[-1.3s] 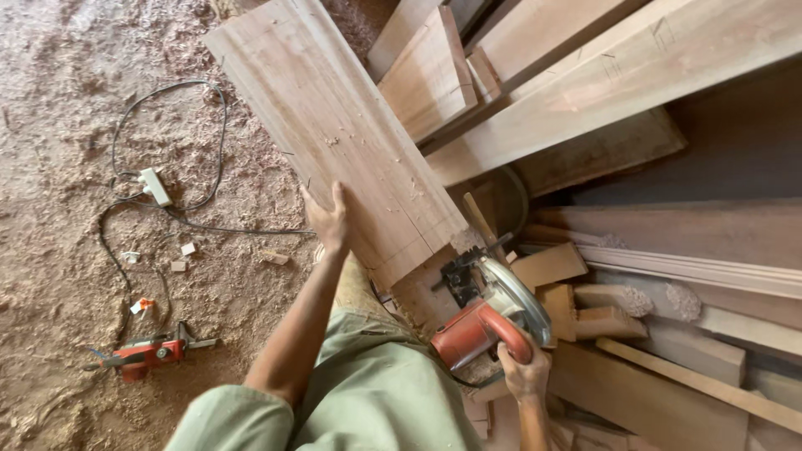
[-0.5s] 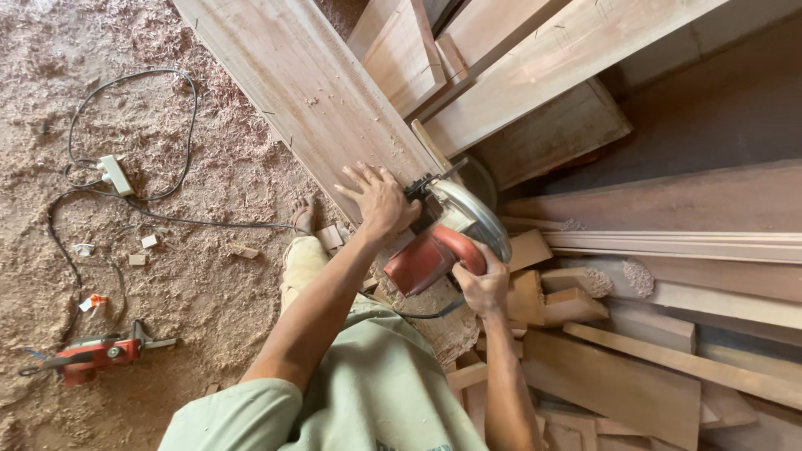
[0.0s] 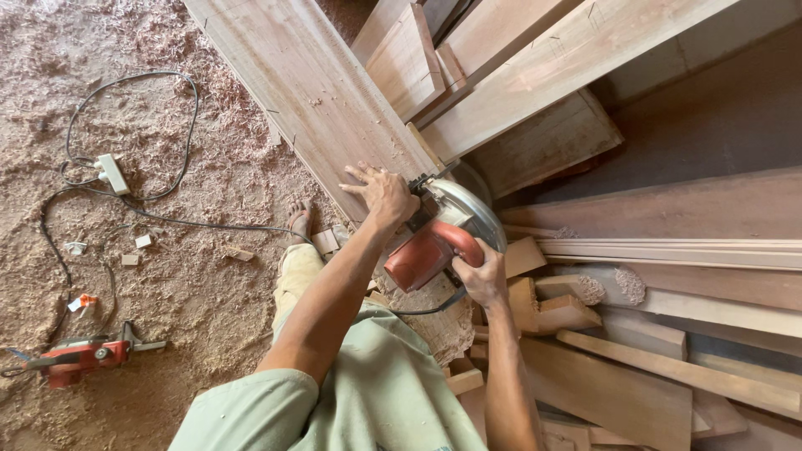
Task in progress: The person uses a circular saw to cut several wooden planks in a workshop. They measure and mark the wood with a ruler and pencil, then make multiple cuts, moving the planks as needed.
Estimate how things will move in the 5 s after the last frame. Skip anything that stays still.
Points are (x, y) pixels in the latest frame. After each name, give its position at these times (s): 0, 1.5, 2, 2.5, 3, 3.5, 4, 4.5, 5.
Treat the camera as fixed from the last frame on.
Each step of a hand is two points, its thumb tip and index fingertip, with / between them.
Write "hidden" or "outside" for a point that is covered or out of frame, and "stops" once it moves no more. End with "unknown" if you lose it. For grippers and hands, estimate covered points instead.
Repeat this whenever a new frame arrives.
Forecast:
red circular saw: (442, 241) (427, 215) (453, 250) (465, 302) (462, 298) (457, 300) (412, 327) (315, 331) (291, 362)
wide wooden plank with pencil marks: (311, 85) (315, 87) (339, 99) (341, 108) (339, 104) (335, 104) (312, 47) outside outside
saw guide fence (wooden strip on metal rod): (431, 155) (417, 137) (454, 168) (478, 225) (469, 220) (493, 238) (494, 317) (390, 375) (355, 400)
left hand: (408, 199)/(395, 187) (394, 168)/(387, 161) (355, 187)/(359, 167) (347, 188)/(341, 201) (348, 186)/(342, 201) (343, 206)/(316, 222) (380, 93)/(376, 71) (378, 42)/(366, 34) (388, 92)/(383, 55)
right hand: (457, 258)/(457, 248) (442, 232)/(442, 209) (468, 269)/(468, 243) (473, 322)/(478, 298) (464, 325)/(468, 291) (447, 331)/(465, 300) (370, 319)/(416, 309) (289, 308)/(334, 333) (269, 346)/(304, 366)

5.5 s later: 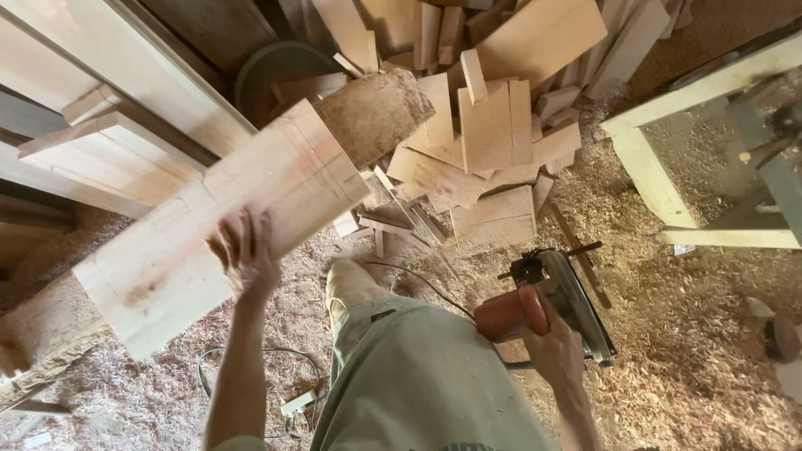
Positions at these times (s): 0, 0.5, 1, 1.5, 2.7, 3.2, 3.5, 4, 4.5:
red circular saw: (545, 311) (520, 309) (510, 328) (515, 353) (572, 361) (575, 370) (573, 378) (574, 380) (603, 383)
wide wooden plank with pencil marks: (223, 228) (300, 319) stops
saw guide fence (wooden strip on metal rod): (580, 253) (528, 243) (492, 256) (515, 274) (611, 271) (619, 190) (507, 152) (493, 33) hidden
left hand: (265, 237)/(264, 211) (410, 278)/(406, 282) (465, 300)/(460, 293) (486, 310)/(479, 307) (505, 287)/(538, 305) (589, 225)/(594, 236) (496, 181)/(499, 188) (463, 199)/(449, 211) (407, 302)/(401, 310)
right hand: (527, 327)/(542, 289) (521, 335)/(523, 300) (508, 366)/(494, 319) (503, 391)/(501, 342) (543, 407)/(546, 356) (549, 415)/(542, 362) (551, 425)/(541, 372) (554, 421)/(550, 370) (578, 414)/(583, 367)

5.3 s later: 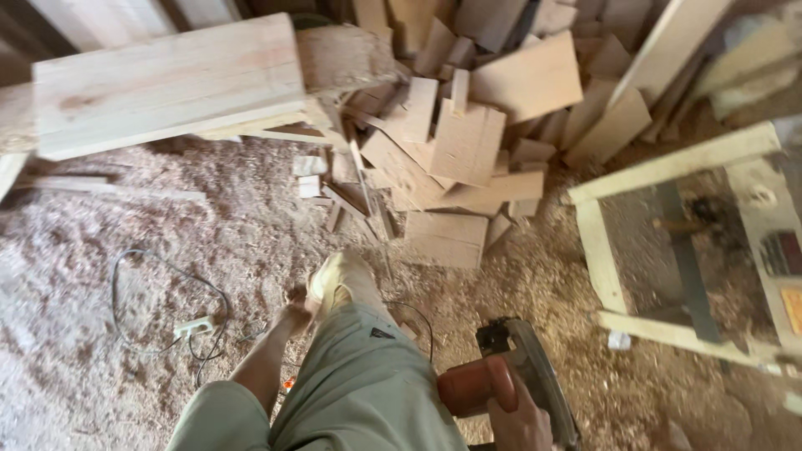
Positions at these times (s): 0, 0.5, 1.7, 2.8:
red circular saw: (508, 382) (472, 339) (281, 188) (279, 140)
wide wooden plank with pencil marks: (169, 85) (169, 85) (122, 73) (123, 79)
left hand: (312, 301)/(313, 311) (210, 220)/(217, 239) (119, 84)/(87, 72) (116, 62)/(97, 53)
right hand: (493, 399)/(513, 365) (452, 353)/(479, 320) (274, 211)/(297, 197) (281, 162)/(283, 152)

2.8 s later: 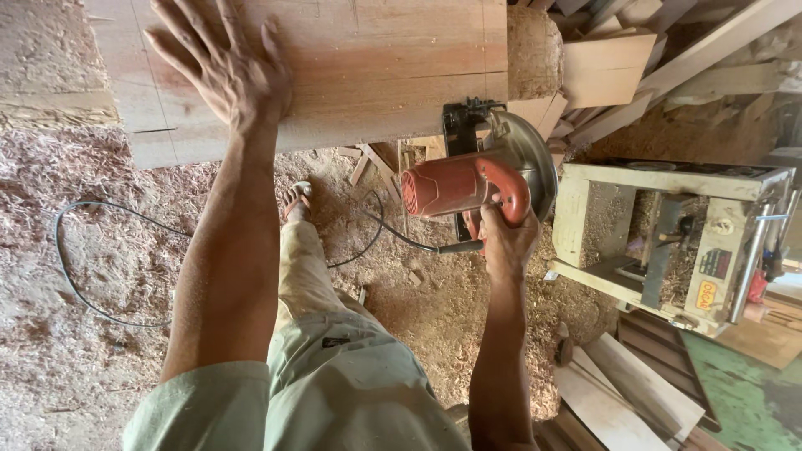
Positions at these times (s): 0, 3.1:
red circular saw: (485, 178) (498, 158)
wide wooden plank with pencil marks: (307, 63) (326, 70)
left hand: (268, 13)/outside (292, 22)/outside
right hand: (487, 205)/(494, 196) (499, 192)/(507, 182)

